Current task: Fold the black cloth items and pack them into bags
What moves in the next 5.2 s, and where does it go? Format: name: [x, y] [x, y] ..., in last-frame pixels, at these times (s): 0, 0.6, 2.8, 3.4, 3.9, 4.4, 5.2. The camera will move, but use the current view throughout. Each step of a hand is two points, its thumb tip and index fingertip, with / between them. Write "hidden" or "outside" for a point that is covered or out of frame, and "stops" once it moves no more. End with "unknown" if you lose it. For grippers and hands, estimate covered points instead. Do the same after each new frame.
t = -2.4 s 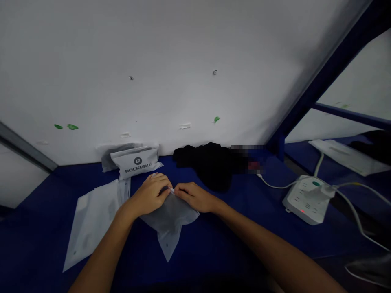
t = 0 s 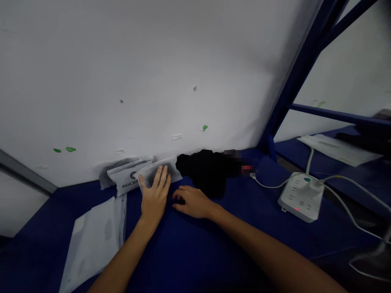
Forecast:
frosted zip bag with black cloth inside: [158, 173] [148, 170] [144, 171] stops
black cloth with white logo: [208, 173] [208, 173] [162, 196] [182, 192] [185, 190] [188, 197] [196, 192]
left hand: [165, 188]/[176, 176] [151, 185]/[154, 171] unknown
right hand: [174, 207]/[172, 200] [178, 197]/[176, 192] [180, 204]/[171, 197] [218, 180]/[202, 171] [201, 175]/[196, 176] [209, 157]/[208, 159] [211, 183]/[207, 182]

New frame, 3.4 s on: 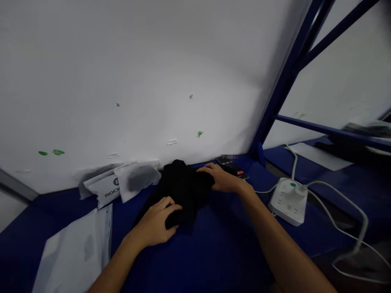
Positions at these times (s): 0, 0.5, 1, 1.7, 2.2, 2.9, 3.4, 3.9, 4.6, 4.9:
black cloth with white logo: [177, 198] [181, 195] [184, 203] [191, 198] [175, 200] [173, 200] [166, 199] [167, 206] [164, 207] [175, 203]
left hand: [176, 226]/[185, 210] [166, 199]/[169, 199] [175, 243]/[174, 196] [163, 215]/[182, 204] [146, 182]/[151, 182] [145, 187]/[142, 178] [134, 200]/[144, 206] [143, 199]/[146, 193] unknown
right hand: [213, 186]/[197, 176] [197, 180]/[192, 182] [204, 163]/[203, 165] [206, 189]/[203, 188] [198, 189]/[194, 188] [203, 169]/[200, 167] [208, 190]/[204, 191] [202, 220]/[181, 198] [180, 201]/[184, 196] [194, 188]/[196, 186]

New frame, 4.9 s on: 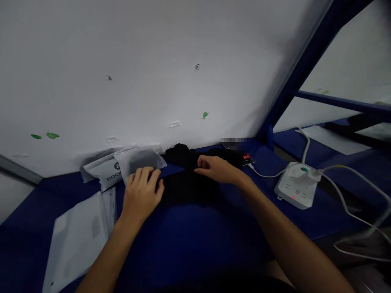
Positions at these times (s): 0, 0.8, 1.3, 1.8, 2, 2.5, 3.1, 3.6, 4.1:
black cloth with white logo: [178, 187] [173, 182] [160, 186] [149, 190] [149, 190] [158, 184] [178, 189] [174, 189] [163, 186]
left hand: [162, 183]/[163, 174] [183, 196]/[183, 176] [189, 198]/[191, 180] [177, 181]/[177, 177] [178, 182]/[177, 177] [175, 189]/[175, 188] [171, 196]/[175, 183] [171, 199]/[174, 176] [158, 175]/[163, 187]
right hand: [198, 172]/[199, 170] [197, 171]/[198, 175] [191, 171]/[193, 164] [180, 179]/[180, 173] [178, 187]/[176, 179] [177, 178]/[184, 181] [184, 176]/[182, 172] [177, 180]/[179, 171] [173, 194]/[161, 183]

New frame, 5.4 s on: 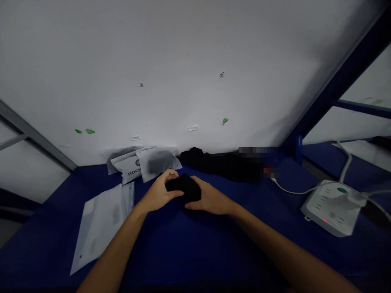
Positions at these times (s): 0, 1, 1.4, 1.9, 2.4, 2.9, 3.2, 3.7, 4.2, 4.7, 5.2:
black cloth with white logo: [185, 188] [189, 182] [189, 180] [201, 172] [197, 193] [206, 205] [199, 190] [200, 187] [191, 181] hidden hidden
frosted zip bag: [103, 220] [118, 220] [127, 214] [170, 216] [174, 193] [180, 175] [187, 160] [193, 172] [186, 177] [184, 184] [187, 188]
left hand: [184, 192]/[179, 180] [124, 194]/[119, 194] [140, 194]/[139, 194] [182, 202]/[188, 194] [177, 183]/[173, 168] [190, 197]/[203, 189] [177, 186]/[178, 179] [194, 199]/[195, 201] [191, 192]/[189, 195] [192, 199]/[188, 205] [200, 203]/[195, 212]
right hand: [186, 207]/[184, 184] [186, 191]/[190, 170] [186, 190]/[189, 169] [198, 173]/[200, 163] [193, 194]/[187, 187] [190, 197]/[183, 187] [197, 178]/[191, 177] [198, 173]/[200, 164] [191, 191]/[188, 169] [194, 184]/[190, 182] [195, 175]/[194, 180]

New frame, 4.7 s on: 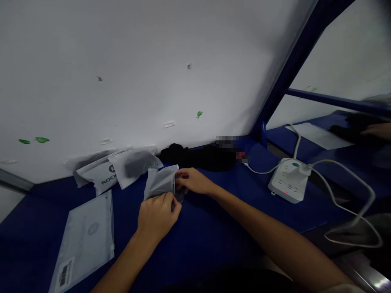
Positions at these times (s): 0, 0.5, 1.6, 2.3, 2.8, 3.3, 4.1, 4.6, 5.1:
frosted zip bag: [162, 184] [164, 188] [162, 217] [138, 192] [148, 175] stops
black cloth: [200, 156] [200, 156] [200, 156] [200, 156] [200, 156] [199, 157] [206, 208] [166, 211] [163, 209]
left hand: [173, 197]/[171, 205] [179, 201]/[176, 211] [156, 173]/[157, 180] [115, 162]/[117, 166] [119, 167]/[121, 170] [151, 175]/[152, 175] [182, 220]/[189, 212] [134, 193]/[136, 185] unknown
right hand: [174, 182]/[171, 181] [175, 172]/[174, 178] [165, 189]/[171, 195] [168, 192]/[172, 196] [175, 179]/[177, 181] [200, 167]/[196, 158] [200, 179]/[194, 181] [208, 182]/[207, 180] [207, 180]/[204, 177]

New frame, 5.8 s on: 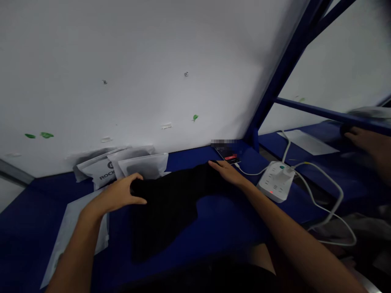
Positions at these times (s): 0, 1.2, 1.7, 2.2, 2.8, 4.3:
black cloth: [172, 203] [183, 211] [183, 209] [174, 205] [176, 200] [179, 211]
left hand: [144, 196]/[144, 181] [131, 257]/[138, 252] [201, 218]/[208, 201] [200, 202]/[197, 179] [190, 201]/[190, 182] [177, 191]/[178, 183]
right hand: [208, 162]/[213, 171] [230, 178]/[225, 181] [212, 189]/[214, 183] [199, 180]/[196, 173] [194, 184]/[197, 179] [187, 199]/[190, 185]

